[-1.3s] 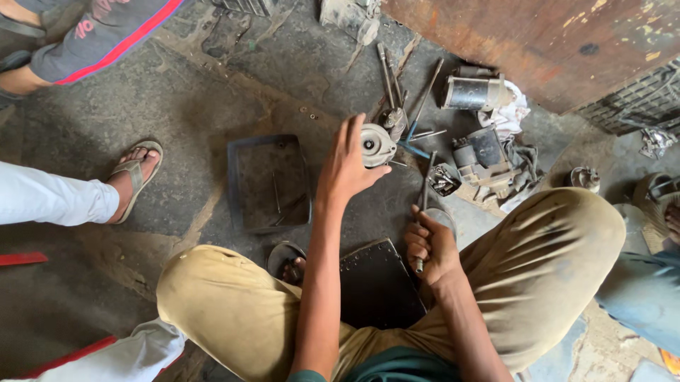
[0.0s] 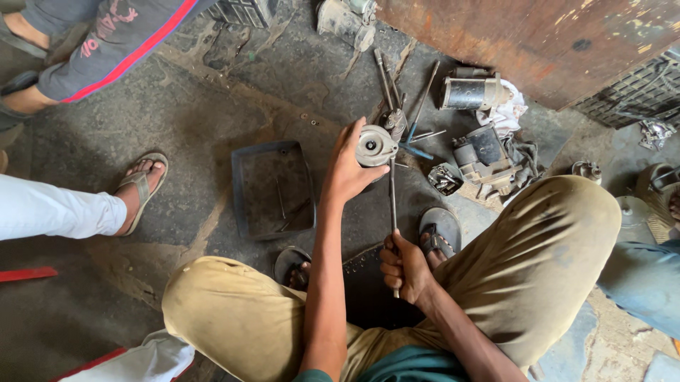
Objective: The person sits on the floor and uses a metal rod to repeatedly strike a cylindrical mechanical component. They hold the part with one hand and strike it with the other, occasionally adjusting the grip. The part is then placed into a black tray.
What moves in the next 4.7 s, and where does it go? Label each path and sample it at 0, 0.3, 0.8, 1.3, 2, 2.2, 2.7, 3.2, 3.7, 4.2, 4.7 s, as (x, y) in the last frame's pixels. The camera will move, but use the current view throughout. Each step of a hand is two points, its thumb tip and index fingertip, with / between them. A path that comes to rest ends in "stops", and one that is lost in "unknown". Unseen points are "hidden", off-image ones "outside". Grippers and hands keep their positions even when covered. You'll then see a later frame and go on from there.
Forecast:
long metal rod: (393, 221) (395, 219) (405, 217) (397, 228) (397, 232) (399, 231) (448, 180) (489, 63) (467, 72) (468, 72) (476, 74)
round metal motor end cap: (373, 146) (373, 137) (284, 156) (267, 183) stops
left hand: (386, 170)/(362, 118) (387, 161)/(361, 108) (303, 145)/(264, 143) (304, 141)/(284, 138) (386, 168)/(364, 125) (387, 170)/(364, 124) (381, 160)/(377, 152) (380, 165)/(364, 146) (369, 154)/(358, 155) (367, 156)/(360, 156) (356, 166)/(353, 160)
right hand: (396, 229)/(392, 247) (396, 227)/(392, 244) (403, 224)/(399, 242) (392, 229)/(389, 242) (390, 224)/(387, 237) (391, 225)/(387, 237) (442, 193)/(433, 201) (468, 68)/(469, 93) (445, 88)/(456, 103) (446, 90)/(455, 105) (453, 92)/(464, 105)

